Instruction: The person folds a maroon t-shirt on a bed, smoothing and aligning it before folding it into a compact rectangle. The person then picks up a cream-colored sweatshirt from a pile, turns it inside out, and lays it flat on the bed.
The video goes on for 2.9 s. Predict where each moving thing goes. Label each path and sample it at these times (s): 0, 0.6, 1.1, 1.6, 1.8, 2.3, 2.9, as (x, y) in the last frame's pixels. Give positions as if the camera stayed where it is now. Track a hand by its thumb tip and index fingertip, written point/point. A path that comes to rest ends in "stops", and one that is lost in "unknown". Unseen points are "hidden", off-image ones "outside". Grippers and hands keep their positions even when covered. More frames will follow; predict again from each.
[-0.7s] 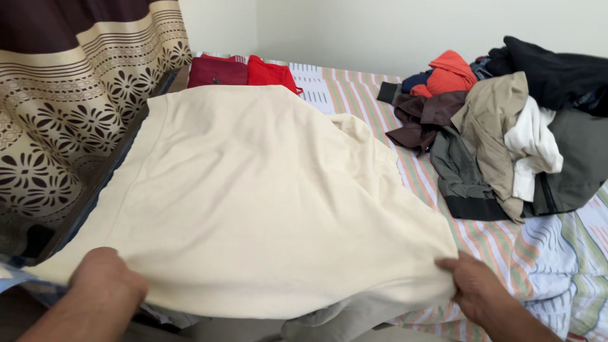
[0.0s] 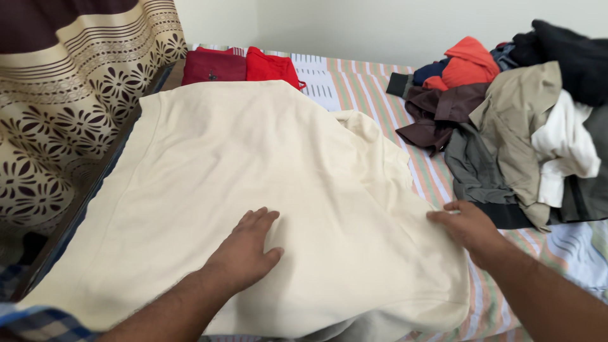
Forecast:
cream sweatshirt: (261, 204) (278, 204) (279, 202) (281, 201) (273, 195) (275, 191) (278, 181)
left hand: (276, 252)/(272, 214) (280, 240)/(284, 188) (279, 239)/(283, 195) (273, 239)/(284, 201) (273, 210)/(281, 184) (257, 133)/(262, 100) (250, 106)/(244, 85)
right hand: (429, 215)/(441, 211) (398, 168)/(404, 179) (413, 148)/(423, 149) (413, 135)/(413, 135) (406, 144)/(418, 130) (364, 124)/(375, 103) (368, 100)/(369, 100)

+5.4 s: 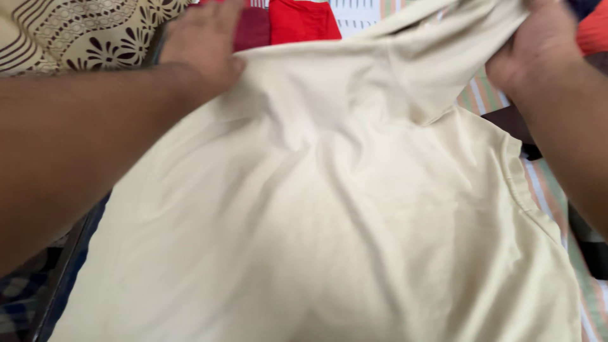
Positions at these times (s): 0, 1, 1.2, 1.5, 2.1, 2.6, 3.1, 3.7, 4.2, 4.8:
left hand: (239, 64)/(235, 18) (179, 137)/(173, 123) (196, 129)/(174, 110) (234, 182)/(209, 144) (178, 231)/(158, 189) (260, 190)/(244, 146) (337, 185)/(325, 141) (335, 193)/(325, 147) stops
right hand: outside (472, 135)/(486, 127) (452, 137)/(475, 112) (429, 176)/(448, 145) (477, 224)/(493, 188) (464, 90)/(474, 81) (378, 68)/(373, 41) (369, 84)/(365, 49) (393, 38)/(395, 29) (394, 122)/(398, 86)

